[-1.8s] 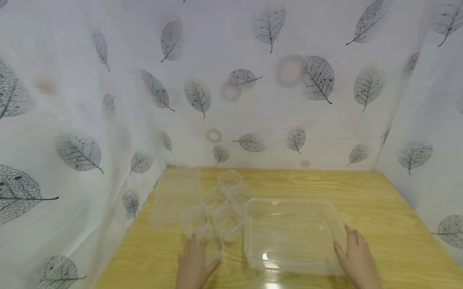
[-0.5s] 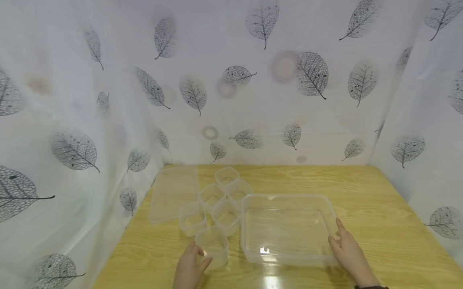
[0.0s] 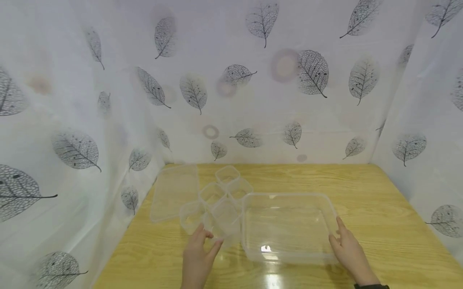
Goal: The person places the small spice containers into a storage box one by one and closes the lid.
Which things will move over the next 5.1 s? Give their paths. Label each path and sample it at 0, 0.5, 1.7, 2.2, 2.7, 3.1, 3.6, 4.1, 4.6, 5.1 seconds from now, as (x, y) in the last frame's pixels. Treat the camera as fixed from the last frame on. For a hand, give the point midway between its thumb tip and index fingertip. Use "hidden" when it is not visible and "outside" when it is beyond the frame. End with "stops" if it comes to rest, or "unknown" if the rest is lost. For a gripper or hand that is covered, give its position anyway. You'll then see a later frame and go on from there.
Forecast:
small clear plastic container: (223, 227) (255, 221) (273, 238) (277, 236) (284, 232) (297, 220) (305, 215) (311, 214) stops
left hand: (217, 241) (252, 233) (268, 239) (269, 245) (279, 234) (289, 222) (301, 216) (306, 210) stops

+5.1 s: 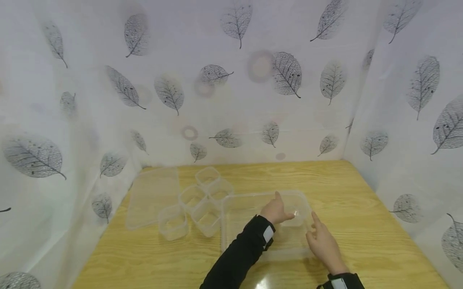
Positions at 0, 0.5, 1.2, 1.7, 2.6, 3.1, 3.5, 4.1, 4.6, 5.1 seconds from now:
small clear plastic container: (207, 218) (207, 218) (207, 218) (208, 218) (209, 217) (207, 217) (205, 217) (216, 202) (242, 208) (248, 220)
left hand: (285, 205) (241, 196) (212, 211) (211, 213) (209, 214) (209, 215) (205, 211) (213, 196) (244, 206) (250, 217)

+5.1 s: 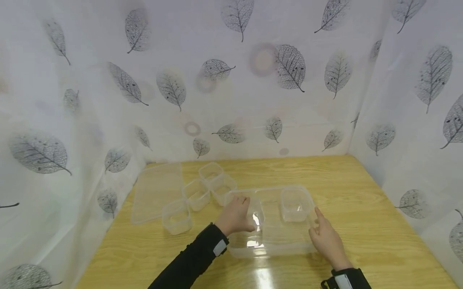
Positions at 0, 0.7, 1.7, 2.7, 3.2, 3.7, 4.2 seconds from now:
small clear plastic container: (250, 216) (250, 221) (258, 209) (268, 206) stops
left hand: (252, 213) (247, 221) (256, 212) (267, 208) (266, 204) (261, 197) (202, 191)

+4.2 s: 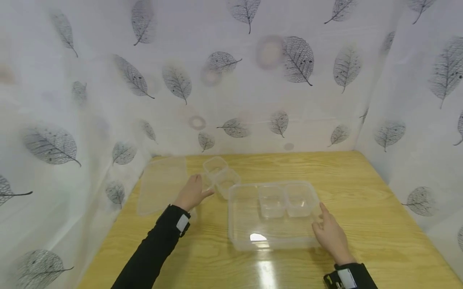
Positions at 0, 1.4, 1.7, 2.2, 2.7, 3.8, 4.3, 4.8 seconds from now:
small clear plastic container: (184, 210) (184, 213) (192, 218) (211, 194) (243, 201) (246, 210) (246, 201) (246, 202)
left hand: (207, 184) (182, 211) (190, 213) (207, 196) (238, 201) (246, 206) (244, 200) (243, 200)

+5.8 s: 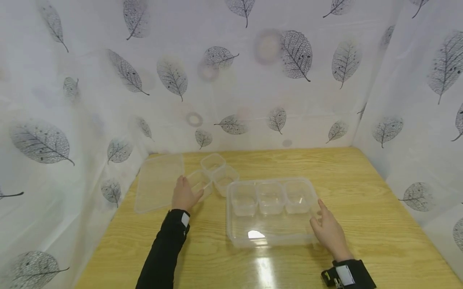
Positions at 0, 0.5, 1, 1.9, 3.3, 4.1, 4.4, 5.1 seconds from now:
small clear plastic container: (199, 185) (199, 186) (200, 187) (201, 197) (257, 221) stops
left hand: (193, 184) (192, 187) (197, 185) (197, 194) (253, 220) (255, 222) (256, 223) (252, 232)

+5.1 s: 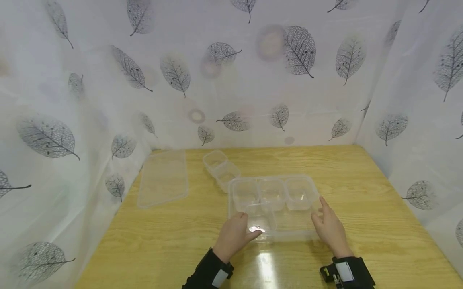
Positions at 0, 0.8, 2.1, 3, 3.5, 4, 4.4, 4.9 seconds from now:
small clear plastic container: (259, 221) (280, 222) (301, 221) (304, 218) stops
small clear plastic container: (228, 176) (228, 176) (228, 176) (228, 176) (228, 176) (229, 178) (226, 180) (217, 192)
small clear plastic container: (216, 161) (216, 161) (216, 161) (216, 161) (216, 161) (216, 162) (209, 168) (196, 185)
left hand: (254, 228) (278, 229) (298, 237) (228, 191) (217, 178) (218, 180) (216, 184) (208, 202)

